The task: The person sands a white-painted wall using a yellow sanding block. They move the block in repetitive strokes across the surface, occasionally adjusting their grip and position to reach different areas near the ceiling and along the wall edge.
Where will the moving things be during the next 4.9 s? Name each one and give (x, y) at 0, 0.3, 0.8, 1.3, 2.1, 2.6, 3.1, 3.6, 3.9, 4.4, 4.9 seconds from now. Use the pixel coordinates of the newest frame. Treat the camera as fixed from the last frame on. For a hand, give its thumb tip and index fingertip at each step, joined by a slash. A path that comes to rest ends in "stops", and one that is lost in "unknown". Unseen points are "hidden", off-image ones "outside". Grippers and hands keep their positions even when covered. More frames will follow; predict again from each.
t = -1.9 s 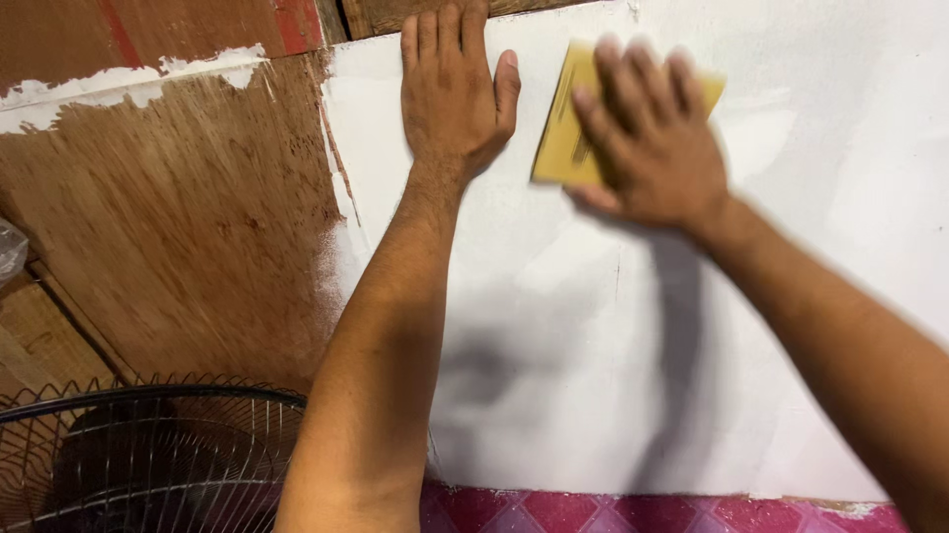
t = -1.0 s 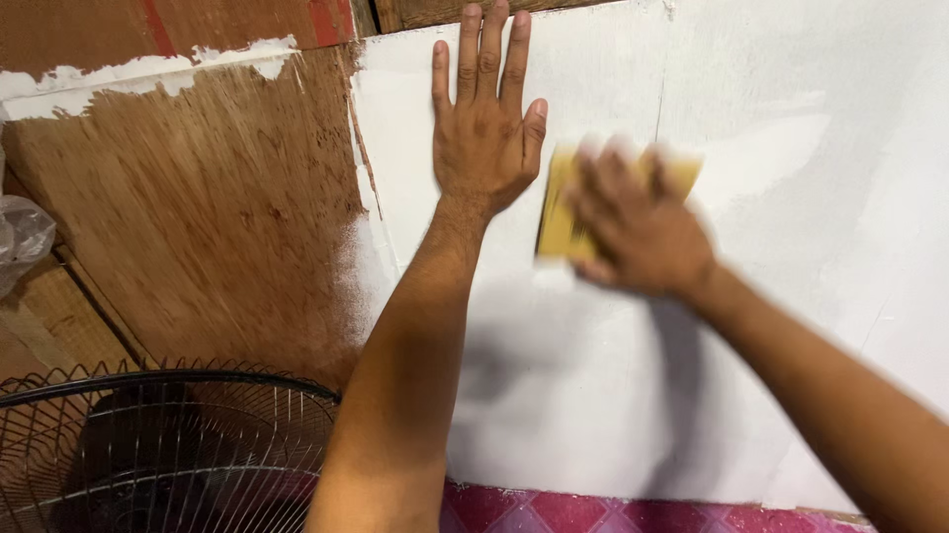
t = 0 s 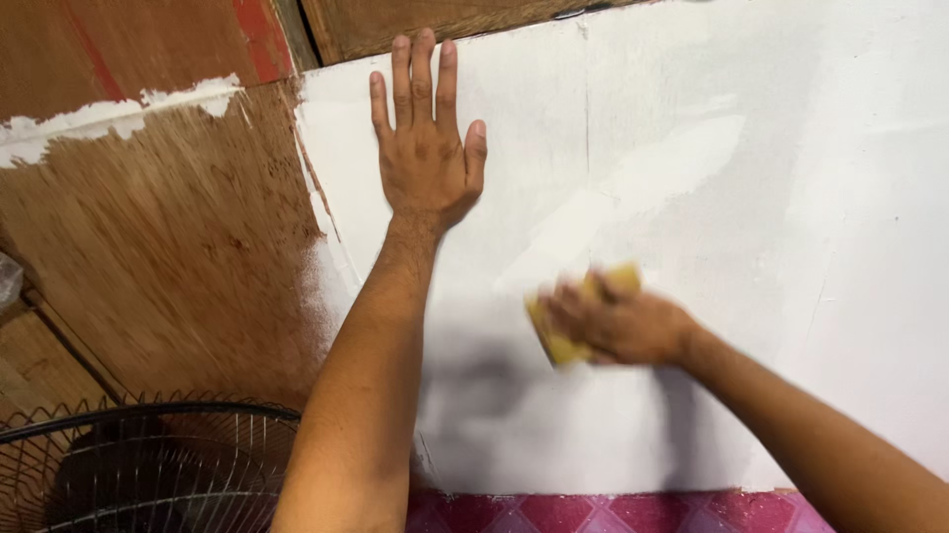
yellow folded sandpaper block: (586, 314) (618, 279) (636, 236) (731, 153) (722, 177) (616, 309) (803, 116) (621, 349) (763, 199) (592, 276) (748, 107)
right hand: (580, 360)/(542, 312) (625, 331)/(579, 284) (619, 292)/(619, 216) (689, 217)/(725, 140) (691, 233)/(703, 153) (603, 341)/(582, 290) (744, 180)/(809, 81) (615, 389)/(577, 353) (719, 253)/(754, 168) (590, 327)/(555, 271) (681, 149)/(768, 75)

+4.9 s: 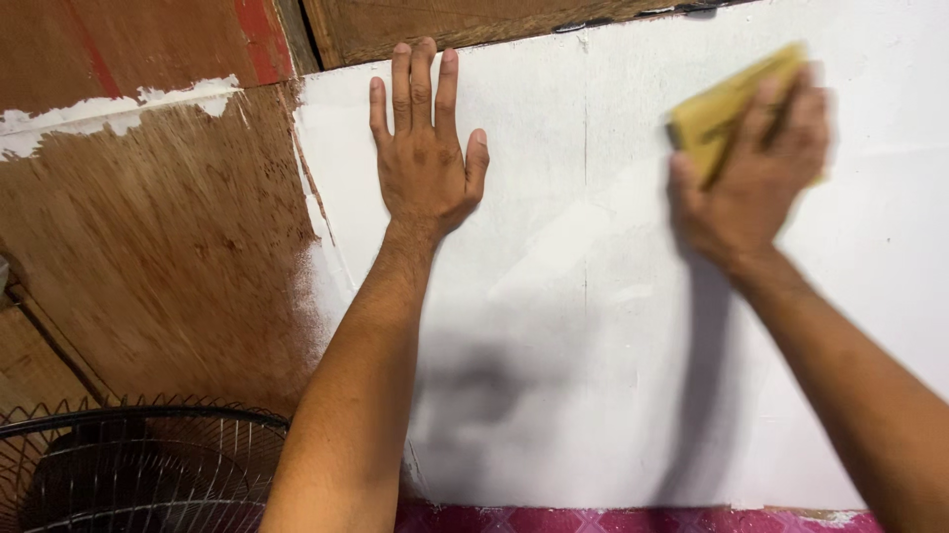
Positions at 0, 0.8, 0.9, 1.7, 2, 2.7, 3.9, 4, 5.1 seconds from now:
yellow folded sandpaper block: (746, 123) (765, 107) (699, 116) (722, 125) (544, 241) (579, 195) (661, 171) (719, 145) (619, 222)
right hand: (679, 161)/(766, 92) (702, 140)/(804, 73) (646, 152)/(722, 85) (652, 162)/(737, 87) (518, 294)/(496, 222) (548, 251)/(556, 171) (628, 235)/(642, 161) (672, 194)/(722, 111) (580, 276)/(597, 198)

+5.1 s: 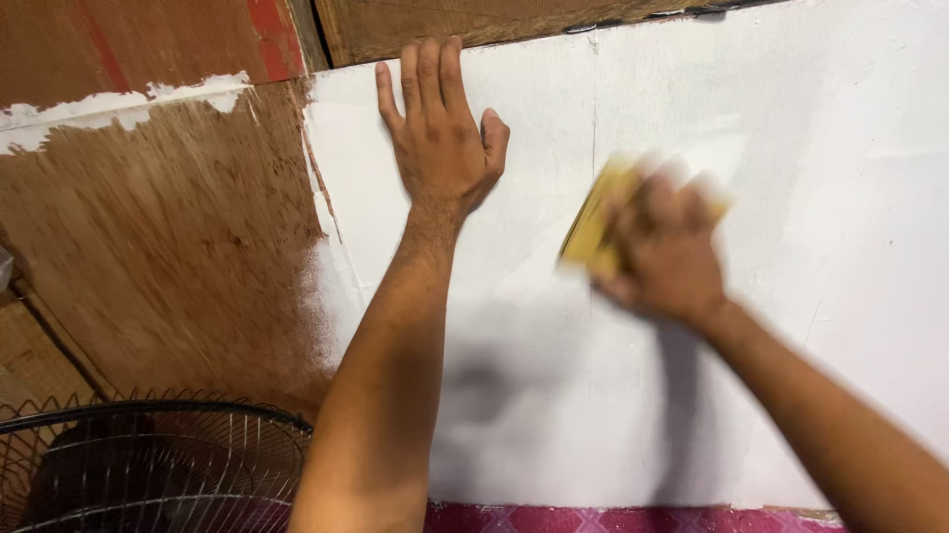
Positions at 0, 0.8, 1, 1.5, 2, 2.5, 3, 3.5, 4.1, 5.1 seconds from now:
yellow folded sandpaper block: (633, 222) (648, 260) (593, 359) (770, 176) (614, 397) (676, 289) (659, 268) (651, 246) (673, 139) (574, 192)
right hand: (593, 276)/(611, 198) (611, 307)/(629, 238) (581, 400)/(552, 351) (704, 227)/(773, 157) (635, 411)/(577, 405) (652, 340)/(648, 270) (658, 317)/(632, 261) (616, 296)/(636, 218) (621, 191)/(662, 98) (536, 246)/(554, 161)

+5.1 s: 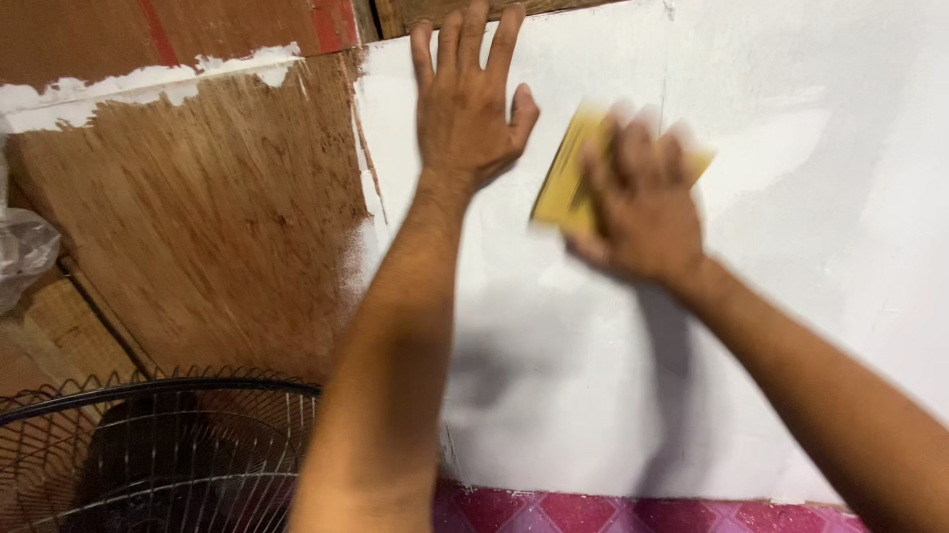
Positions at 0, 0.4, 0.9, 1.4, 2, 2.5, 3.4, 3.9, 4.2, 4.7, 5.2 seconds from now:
yellow folded sandpaper block: (611, 178) (561, 335) (546, 238) (658, 132) (535, 274) (542, 263) (547, 319) (736, 118) (689, 140) (684, 161) (653, 194)
left hand: (517, 90)/(504, 7) (484, 105)/(478, 8) (462, 81)/(473, 10) (463, 79)/(478, 9) (462, 82)/(473, 11) (465, 88)/(472, 13) (474, 84)/(474, 11) (479, 85)/(471, 8) (481, 82)/(466, 6) (471, 82)/(460, 11) (471, 81)/(456, 15)
right hand: (567, 234)/(590, 144) (572, 372)/(521, 338) (529, 289)/(516, 219) (611, 202)/(636, 110) (536, 324)/(499, 266) (530, 312)/(504, 247) (555, 362)/(506, 316) (682, 182)/(732, 81) (631, 189)/(686, 96) (648, 221)/(666, 146) (605, 242)/(643, 162)

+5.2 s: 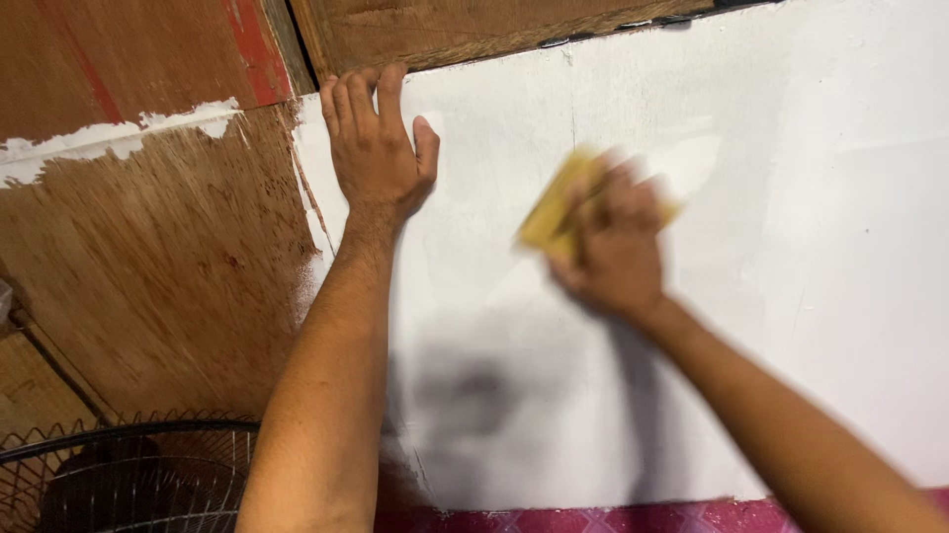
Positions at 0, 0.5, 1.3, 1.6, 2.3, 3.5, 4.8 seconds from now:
yellow folded sandpaper block: (590, 212) (703, 175) (609, 270) (718, 155) (700, 313) (603, 423) (724, 341)
left hand: (415, 122)/(394, 67) (415, 122)/(395, 67) (408, 123)/(391, 65) (418, 131)/(381, 61) (519, 352)/(499, 315) (536, 433)/(535, 378) (539, 438)/(535, 380)
right hand: (553, 258)/(577, 184) (656, 216)/(701, 141) (585, 317)/(577, 254) (669, 209)/(722, 120) (676, 356)/(700, 298) (581, 448)/(572, 411) (673, 361)/(734, 325)

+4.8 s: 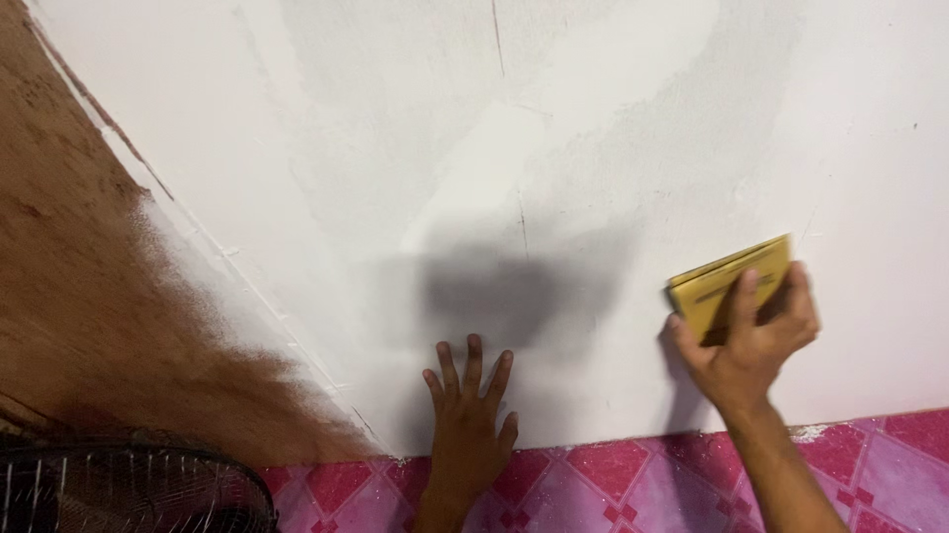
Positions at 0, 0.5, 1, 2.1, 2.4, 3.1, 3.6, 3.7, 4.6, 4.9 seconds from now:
yellow folded sandpaper block: (733, 290) (593, 352) (610, 337) (590, 360) (729, 279) (721, 281) (570, 380) (589, 366) (636, 322) (752, 285)
right hand: (669, 316)/(747, 272) (582, 382)/(590, 344) (583, 362)/(604, 319) (582, 388)/(581, 347) (662, 310)/(744, 268) (657, 313)/(732, 271) (563, 407)/(544, 371) (576, 398)/(561, 359) (619, 357)/(638, 311) (687, 303)/(779, 275)

